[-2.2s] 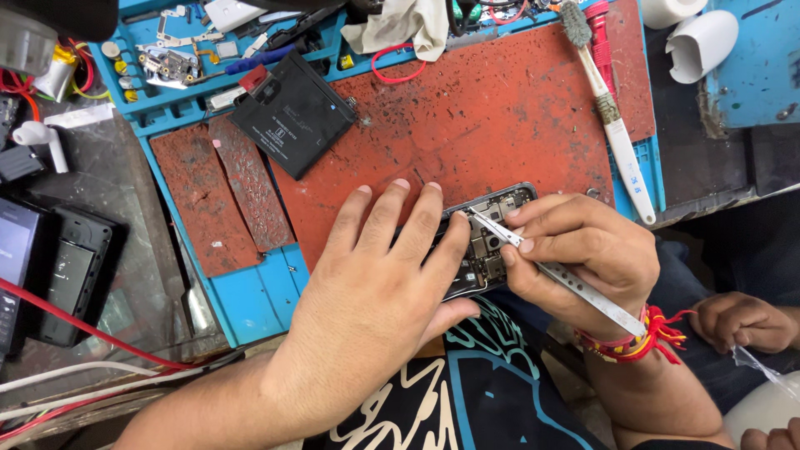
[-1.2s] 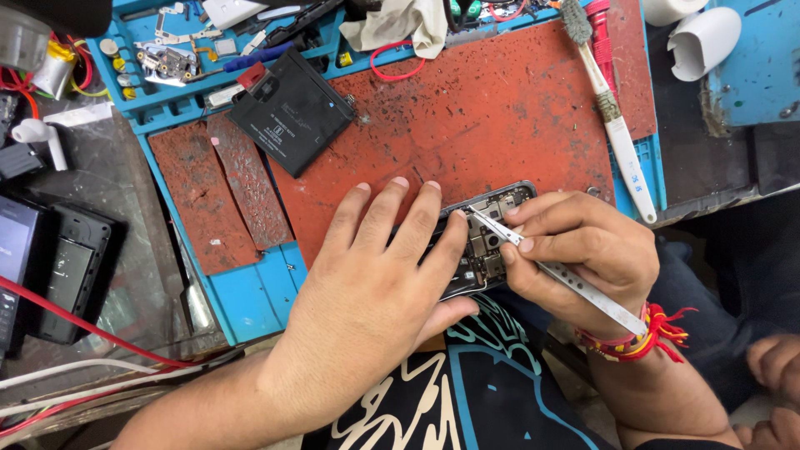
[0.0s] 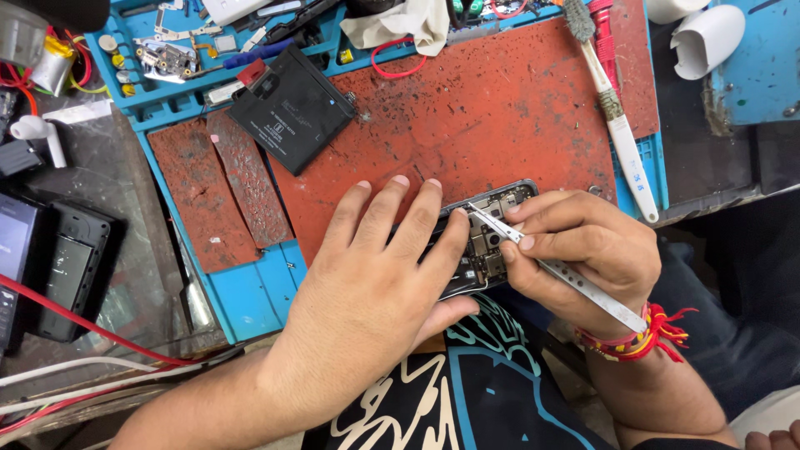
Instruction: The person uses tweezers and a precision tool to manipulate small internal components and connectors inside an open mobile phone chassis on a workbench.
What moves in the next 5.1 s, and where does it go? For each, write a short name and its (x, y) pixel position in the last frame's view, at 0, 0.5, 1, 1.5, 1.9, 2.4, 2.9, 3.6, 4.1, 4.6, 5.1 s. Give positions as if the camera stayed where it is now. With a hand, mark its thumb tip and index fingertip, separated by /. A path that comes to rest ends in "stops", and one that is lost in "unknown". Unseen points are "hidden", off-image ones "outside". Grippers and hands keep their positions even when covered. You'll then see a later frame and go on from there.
metal tweezers: (556, 267) (555, 268) (558, 270) (559, 271) (558, 272) (557, 272) (557, 274) (579, 269) (573, 274) stops
right hand: (500, 246)/(529, 243) (500, 246)/(530, 242) (500, 248)/(531, 246) (502, 248)/(531, 248) (502, 249)/(530, 248) (501, 249)/(529, 248) (500, 246)/(528, 246) (522, 248)/(551, 247) (514, 252)/(542, 247) stops

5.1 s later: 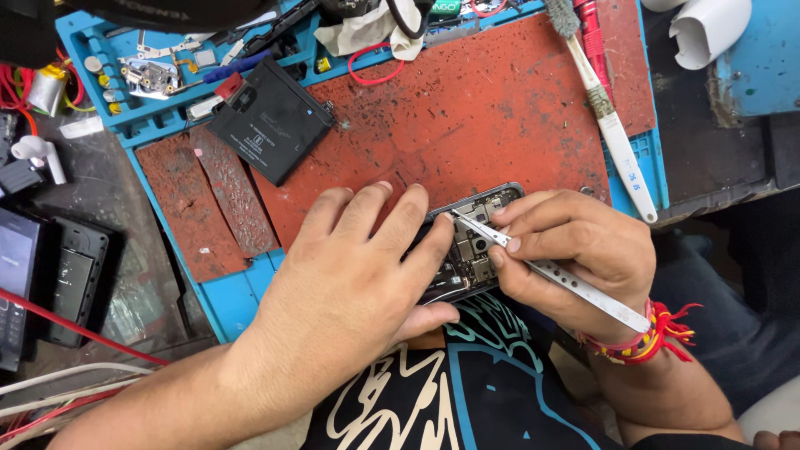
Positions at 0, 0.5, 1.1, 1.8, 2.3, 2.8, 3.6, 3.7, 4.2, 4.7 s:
metal tweezers: (550, 270) (548, 272) (552, 270) (547, 269) (547, 270) (547, 270) (545, 271) (546, 271) (547, 272) (602, 262)
right hand: (491, 250)/(517, 245) (488, 250)/(516, 248) (493, 249)/(521, 247) (490, 249)/(515, 244) (489, 249)/(516, 246) (489, 250)/(515, 246) (488, 251)/(515, 247) (489, 250)/(516, 247) (496, 251)/(524, 247) (547, 226)/(570, 213)

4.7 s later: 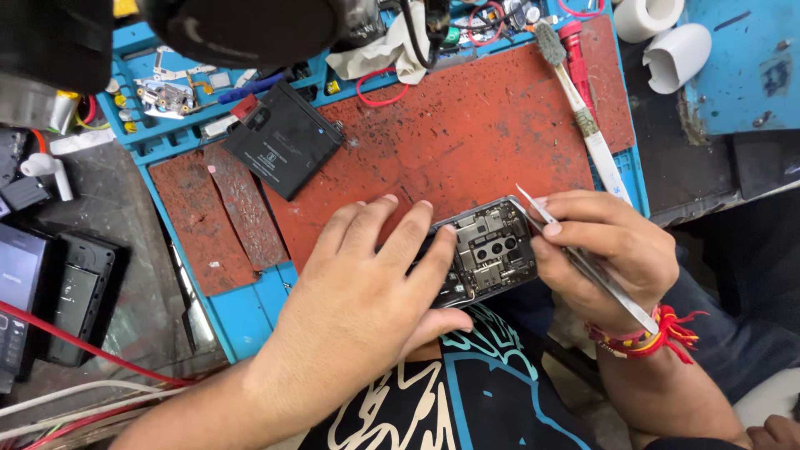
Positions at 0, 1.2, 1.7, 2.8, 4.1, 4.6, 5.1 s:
metal tweezers: (588, 267) (567, 259) (567, 260) (561, 261) stops
open smartphone chassis: (462, 260) (478, 255) stops
left hand: (464, 331)/(446, 227) (488, 321)/(469, 215) stops
right hand: (537, 236)/(557, 224) (514, 237)/(546, 228) (514, 235)/(544, 229) (509, 237)/(538, 231) (509, 241)/(537, 237) stops

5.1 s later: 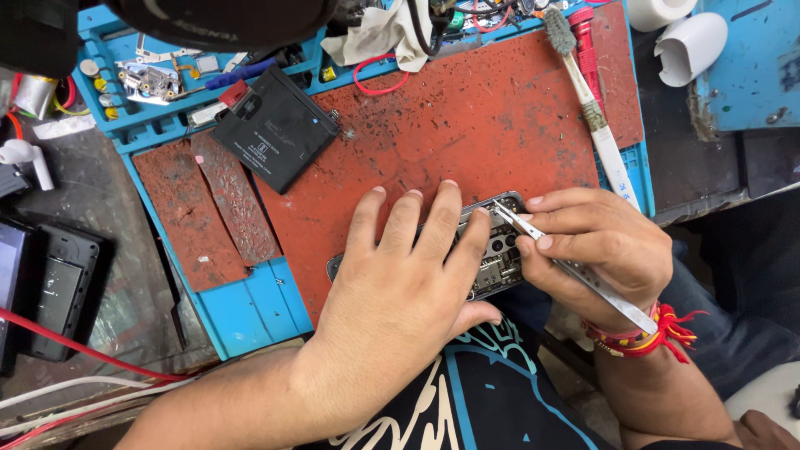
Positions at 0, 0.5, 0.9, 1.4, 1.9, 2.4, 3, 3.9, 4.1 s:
metal tweezers: (571, 267) (575, 266) (573, 266) (572, 267) (575, 266) (573, 268) (576, 268) (634, 267) (611, 262)
open smartphone chassis: (488, 256) (487, 257) (488, 256) (488, 255) (489, 255) (490, 255) (492, 257) (501, 244) (499, 238)
left hand: (493, 324)/(477, 213) (493, 323)/(476, 212) (493, 322)/(477, 212) (494, 323)/(477, 213) (492, 323)/(479, 212) (493, 322)/(479, 211) (497, 321)/(483, 210) (507, 306)/(515, 256) (520, 314)/(535, 232)
right hand: (515, 239)/(546, 237) (518, 240)/(549, 239) (518, 241)/(547, 237) (518, 242)/(546, 238) (519, 240)/(550, 238) (519, 240)/(546, 239) (521, 241)/(550, 238) (590, 225)/(593, 196) (537, 231)/(535, 198)

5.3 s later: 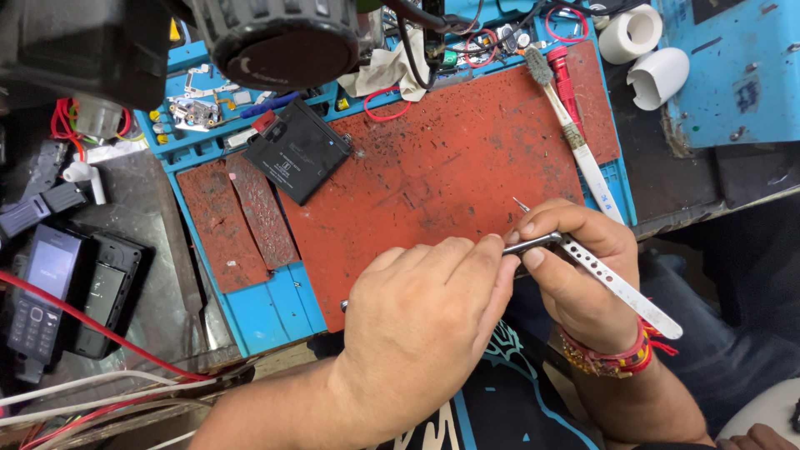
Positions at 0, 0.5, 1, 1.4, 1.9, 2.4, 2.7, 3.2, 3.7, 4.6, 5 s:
metal tweezers: (600, 270) (603, 262) (580, 280) (557, 291) stops
left hand: (512, 272)/(494, 244) (514, 275)/(497, 247) (503, 268)/(487, 236) (492, 274)/(483, 239) (491, 273)/(482, 240) (493, 276)/(481, 243) (495, 278)/(482, 244) (502, 280)/(484, 248) stops
right hand: (530, 254)/(528, 237) (529, 257)/(528, 247) (517, 250)/(554, 227) (508, 249)/(527, 243) (502, 253)/(522, 245) (502, 258)/(519, 247) (505, 255)/(522, 248) (505, 256)/(524, 252) (510, 259)/(526, 253) stops

